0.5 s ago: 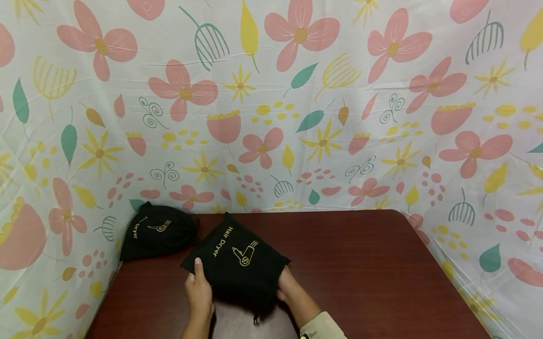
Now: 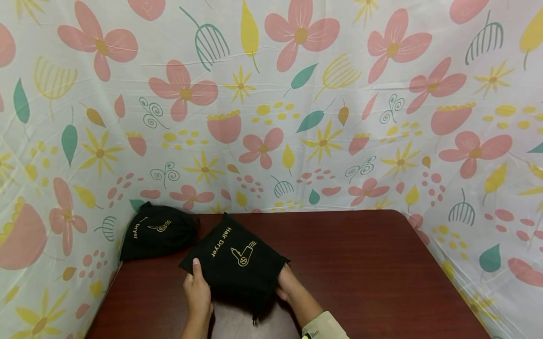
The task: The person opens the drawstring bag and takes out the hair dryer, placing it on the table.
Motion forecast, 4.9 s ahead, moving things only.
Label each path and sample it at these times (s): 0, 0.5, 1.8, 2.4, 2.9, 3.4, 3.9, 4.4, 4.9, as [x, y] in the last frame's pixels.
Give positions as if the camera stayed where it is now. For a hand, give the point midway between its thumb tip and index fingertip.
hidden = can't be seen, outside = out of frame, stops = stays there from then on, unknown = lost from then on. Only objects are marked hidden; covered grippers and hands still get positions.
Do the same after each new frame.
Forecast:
black drawstring bag with gold print: [238, 264] [235, 263] [232, 262] [231, 263] [230, 264] [225, 264] [223, 264] stops
left hand: [209, 260] [207, 258] [202, 257] [200, 258] [199, 259] [196, 260] [193, 261] stops

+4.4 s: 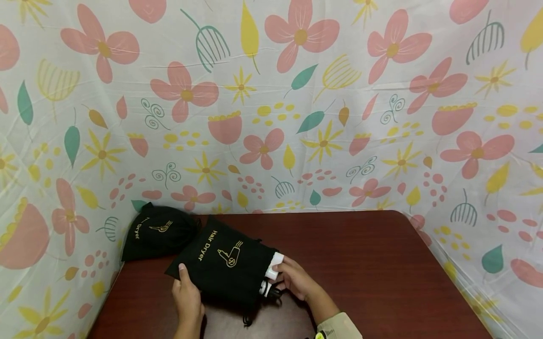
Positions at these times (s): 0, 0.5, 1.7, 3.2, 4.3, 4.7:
black drawstring bag with gold print: [223, 266] [221, 265] [215, 268] [215, 273] [211, 281] [210, 282]
left hand: [194, 262] [192, 263] [185, 265] [187, 282] [182, 292] [181, 292]
right hand: [279, 265] [281, 266] [285, 268] [292, 270] [297, 272] [299, 273]

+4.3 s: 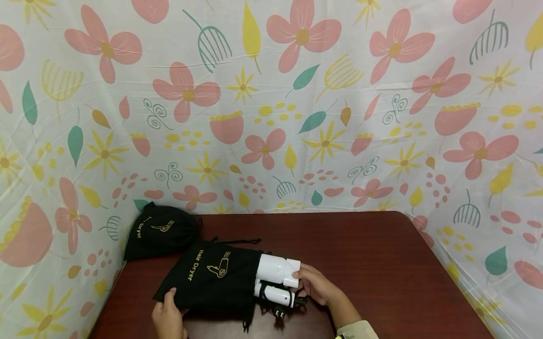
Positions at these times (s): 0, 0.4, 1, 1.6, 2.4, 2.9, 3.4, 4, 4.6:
black drawstring bag with gold print: [212, 281] [211, 282] [207, 284] [204, 287] [203, 292] stops
white folding hair dryer with black cord: [275, 278] [277, 279] [279, 280] [282, 279] [284, 276] [286, 272] [289, 267] [293, 258] [297, 254]
left hand: [183, 292] [182, 291] [178, 297] [175, 294] [160, 293] [150, 292] [155, 289] [198, 280] [219, 293]
right hand: [298, 273] [301, 273] [306, 275] [311, 273] [313, 272] [314, 269] [317, 267] [319, 260] [322, 258]

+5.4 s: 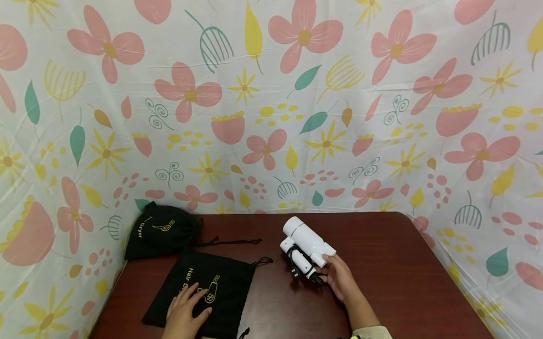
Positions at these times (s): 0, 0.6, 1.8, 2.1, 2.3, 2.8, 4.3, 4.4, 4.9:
black drawstring bag with gold print: [202, 294] [193, 295] [175, 296] [172, 297] [168, 297] [164, 298] [152, 297] stops
white folding hair dryer with black cord: [306, 248] [312, 245] [326, 237] [329, 236] [331, 235] [335, 233] [340, 226] stops
left hand: [219, 300] [211, 299] [194, 298] [191, 299] [188, 299] [182, 300] [173, 299] stops
right hand: [331, 255] [334, 251] [344, 244] [347, 242] [348, 242] [352, 240] [359, 232] stops

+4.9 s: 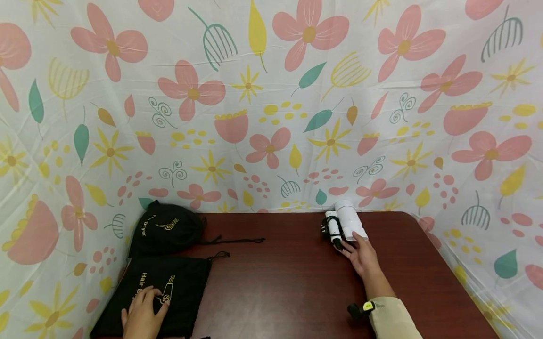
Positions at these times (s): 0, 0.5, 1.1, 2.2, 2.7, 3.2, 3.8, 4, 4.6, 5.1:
left hand: [175, 299] [175, 299] [175, 298] [175, 297] [174, 291] [176, 278] [185, 259] [187, 254] [190, 241] [192, 236]

